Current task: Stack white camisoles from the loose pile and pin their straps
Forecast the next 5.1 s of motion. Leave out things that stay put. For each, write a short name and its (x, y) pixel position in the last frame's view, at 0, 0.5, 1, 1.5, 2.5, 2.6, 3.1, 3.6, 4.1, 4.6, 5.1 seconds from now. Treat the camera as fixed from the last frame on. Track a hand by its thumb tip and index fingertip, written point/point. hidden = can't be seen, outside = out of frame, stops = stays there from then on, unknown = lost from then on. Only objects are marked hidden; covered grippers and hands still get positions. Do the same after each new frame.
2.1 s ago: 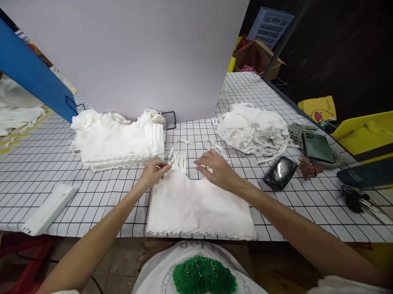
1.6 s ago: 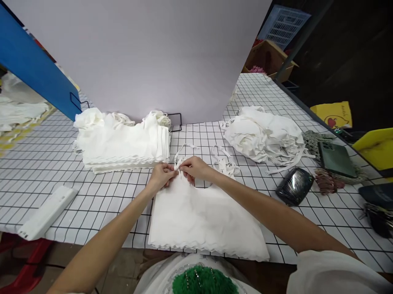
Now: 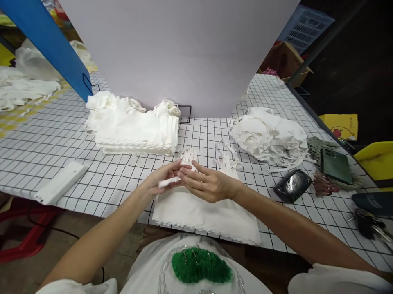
white camisole: (206, 211) (208, 213) (206, 213) (205, 213) (205, 205) (206, 205) (205, 206) (204, 207) (203, 206) (204, 201) (205, 201)
left hand: (182, 160)/(185, 166) (185, 176)/(186, 175) (184, 177)/(190, 180) (183, 155)/(188, 158) (185, 188)/(183, 184) (187, 188)/(185, 185) (188, 186)/(186, 189) (187, 186)/(185, 189) (186, 184)/(179, 189) (185, 185)/(181, 184) (174, 210)/(175, 184)
right hand: (190, 188)/(184, 192) (190, 181)/(191, 180) (187, 172)/(188, 177) (182, 199)/(188, 201) (193, 177)/(192, 178) (193, 178)/(191, 180) (189, 180)/(189, 183) (191, 180)/(190, 184) (185, 179)/(185, 183) (195, 145)/(192, 145) (228, 227)/(239, 198)

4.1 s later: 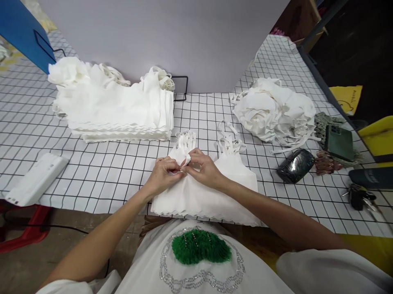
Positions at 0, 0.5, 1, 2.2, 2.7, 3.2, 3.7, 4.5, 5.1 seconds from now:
white camisole: (206, 194) (206, 188) (205, 187) (204, 187) (214, 193) (225, 201) (218, 194) (209, 194) (206, 192)
left hand: (186, 173)/(178, 178) (184, 173)/(179, 172) (174, 199)/(173, 174) (220, 132)/(216, 137) (207, 170)/(207, 171) (248, 180)/(236, 172) (231, 174)/(228, 169) (230, 174)/(221, 178) (227, 175)/(221, 178)
right hand: (184, 167)/(184, 172) (194, 128)/(190, 128) (230, 211)/(242, 183) (234, 132)/(231, 137) (251, 147)/(246, 147) (239, 173)/(233, 174) (286, 144)/(282, 146) (234, 170)/(232, 175) (231, 172)/(231, 176)

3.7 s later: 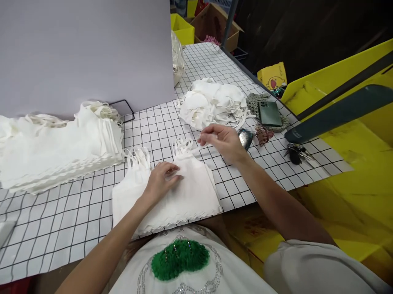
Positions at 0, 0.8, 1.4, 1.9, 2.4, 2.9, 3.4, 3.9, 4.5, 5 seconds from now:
white camisole: hidden hidden hidden hidden hidden hidden (204, 113) (203, 101) (204, 103) (214, 78)
left hand: (182, 175)/(179, 171) (182, 175)/(177, 181) (181, 176)/(177, 182) (183, 177)/(177, 183) (181, 176)/(178, 179) (172, 193)/(174, 174) (169, 198)/(168, 180) (136, 186)/(140, 171) (146, 178)/(153, 169) (142, 177)/(151, 170)
right hand: (199, 137)/(200, 139) (179, 171)/(179, 176) (178, 173)/(179, 177) (183, 173)/(185, 182) (175, 140)/(187, 145) (178, 153)/(170, 142) (210, 128)/(206, 127) (217, 49)/(212, 56) (216, 49)/(215, 54) outside

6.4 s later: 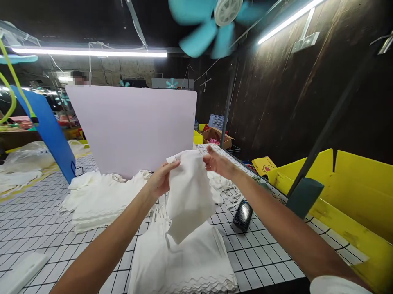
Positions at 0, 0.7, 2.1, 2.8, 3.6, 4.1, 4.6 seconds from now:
white camisole: (188, 194) (175, 190) (179, 159) (179, 220) (180, 248) (179, 253) (175, 248)
left hand: (182, 161)/(183, 163) (167, 157)/(162, 168) (145, 142)/(143, 143) (143, 225)/(148, 224) (154, 265)/(160, 244) (159, 215)/(156, 218) (159, 218)/(159, 222)
right hand: (201, 149)/(195, 163) (178, 160)/(181, 162) (206, 143)/(211, 143) (212, 216)/(212, 222) (215, 276)/(211, 236) (164, 218)/(164, 223) (153, 204)/(159, 206)

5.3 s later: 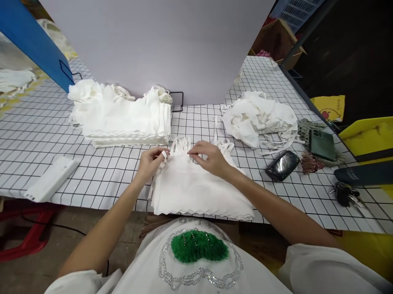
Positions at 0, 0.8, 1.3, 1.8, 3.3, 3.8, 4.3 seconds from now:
white camisole: (198, 186) (196, 187) (196, 189) (201, 189) (198, 190) (198, 195) (203, 190)
left hand: (167, 153)/(168, 151) (174, 185)/(187, 176) (160, 168)/(164, 161) (154, 157)/(153, 155) (138, 183)/(141, 186) (160, 167)/(159, 173) (176, 158)/(173, 162)
right hand: (191, 155)/(187, 158) (199, 166)/(196, 163) (203, 154)/(195, 154) (216, 144)/(202, 143) (173, 144)/(172, 148) (156, 170)/(155, 169) (175, 159)/(175, 159)

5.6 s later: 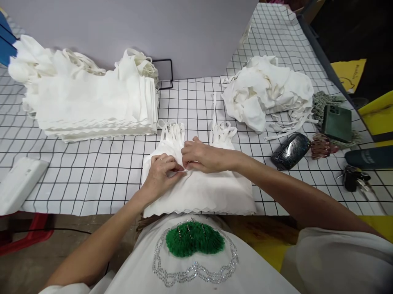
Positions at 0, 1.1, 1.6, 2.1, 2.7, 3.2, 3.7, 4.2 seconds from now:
white camisole: (198, 185) (197, 188) (199, 185) (199, 185) (195, 180) (200, 184) (205, 188) (211, 193)
left hand: (186, 171)/(181, 173) (182, 171)/(176, 175) (177, 174)/(173, 174) (169, 175)/(164, 176) (203, 122)/(210, 122) (201, 129)/(201, 130) (207, 141)/(203, 139) (233, 144)/(224, 153)
right hand: (186, 165)/(193, 172) (179, 167)/(181, 174) (164, 122)/(172, 131) (184, 135)/(175, 128) (211, 126)/(213, 129) (232, 128)/(228, 132) (236, 129)/(232, 131) (234, 135)/(231, 138)

